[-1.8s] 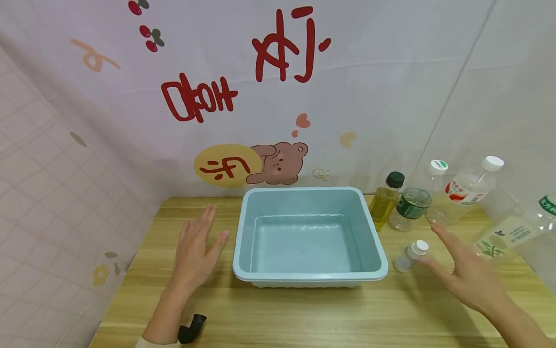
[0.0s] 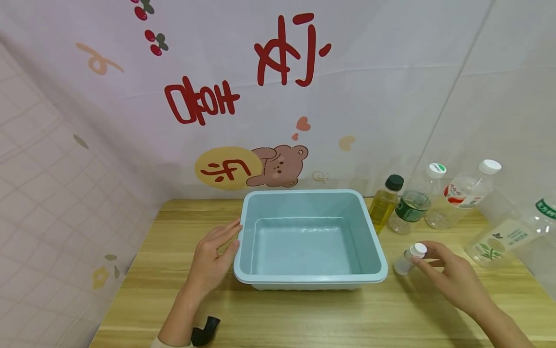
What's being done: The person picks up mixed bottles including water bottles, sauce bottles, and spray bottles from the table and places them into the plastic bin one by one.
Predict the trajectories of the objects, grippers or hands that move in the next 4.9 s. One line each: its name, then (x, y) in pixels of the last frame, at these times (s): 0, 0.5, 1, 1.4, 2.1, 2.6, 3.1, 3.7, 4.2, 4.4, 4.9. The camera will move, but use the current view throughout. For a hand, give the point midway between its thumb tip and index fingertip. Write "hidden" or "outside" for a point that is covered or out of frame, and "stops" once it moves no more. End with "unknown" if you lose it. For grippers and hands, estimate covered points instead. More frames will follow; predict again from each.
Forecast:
small white-capped bottle: (409, 258) (414, 253) (422, 234) (415, 219) (391, 207) (382, 199) (361, 187) (331, 177) (307, 176) (299, 175) (277, 188)
right hand: (417, 255) (423, 252) (434, 232) (428, 214) (401, 203) (391, 194) (369, 178) (336, 167) (310, 165) (300, 164) (275, 179)

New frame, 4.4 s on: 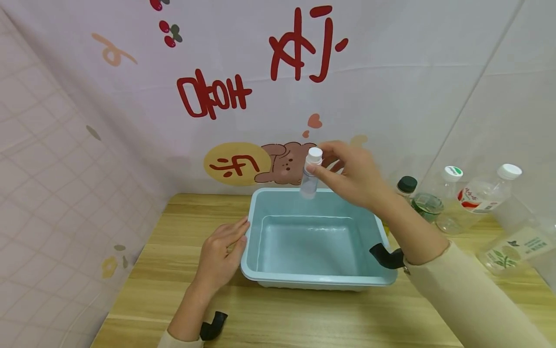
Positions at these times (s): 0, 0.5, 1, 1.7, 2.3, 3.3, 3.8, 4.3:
small white-capped bottle: (311, 173) (287, 185) (279, 205) (275, 221) (278, 224) stops
right hand: (312, 162) (285, 177) (277, 200) (274, 217) (278, 221) (279, 205) (291, 197) (317, 190)

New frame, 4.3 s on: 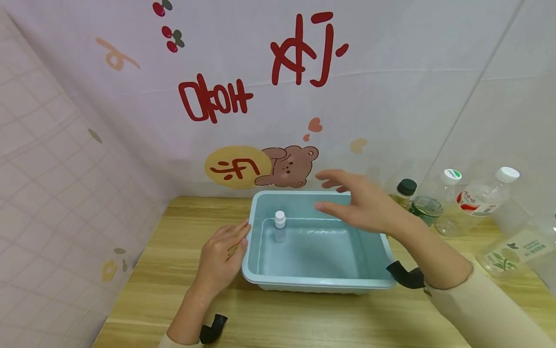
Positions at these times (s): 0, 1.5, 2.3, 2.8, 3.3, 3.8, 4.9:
right hand: (318, 193) (398, 184) (400, 188) (404, 190) (402, 195) (405, 195) (418, 182)

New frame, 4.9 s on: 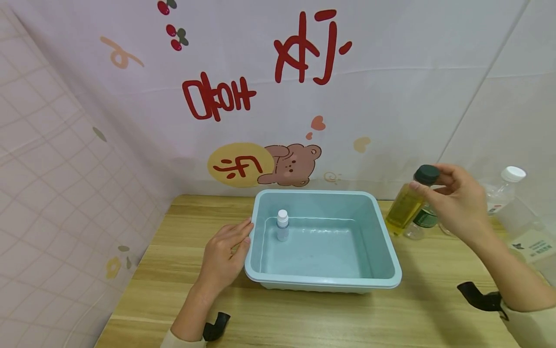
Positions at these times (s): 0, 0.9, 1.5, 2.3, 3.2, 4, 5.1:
yellow oil bottle with dark cap: (410, 201) (417, 174) (394, 161) (349, 161) (319, 188) (313, 216) (311, 221)
right hand: (421, 181) (434, 146) (407, 128) (356, 126) (317, 165) (312, 200) (314, 208)

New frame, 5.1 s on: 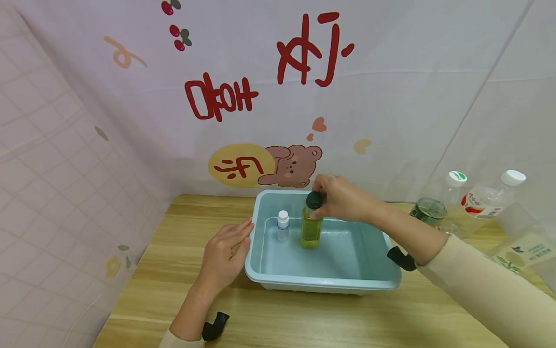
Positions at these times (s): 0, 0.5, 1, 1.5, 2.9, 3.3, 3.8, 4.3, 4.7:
right hand: (315, 209) (318, 201) (341, 173) (378, 174) (458, 176) (462, 176) (459, 179) (455, 183) (454, 183)

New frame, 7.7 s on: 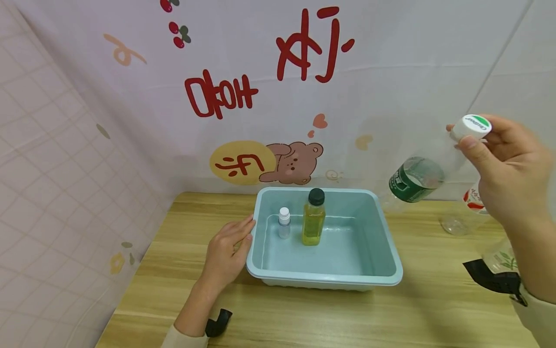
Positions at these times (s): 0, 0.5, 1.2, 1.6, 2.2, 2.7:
clear water bottle with green label: (427, 170) (404, 170) (375, 184) (365, 196) (354, 210) (349, 216)
right hand: (467, 132) (438, 134) (397, 150) (380, 165) (364, 184) (357, 193)

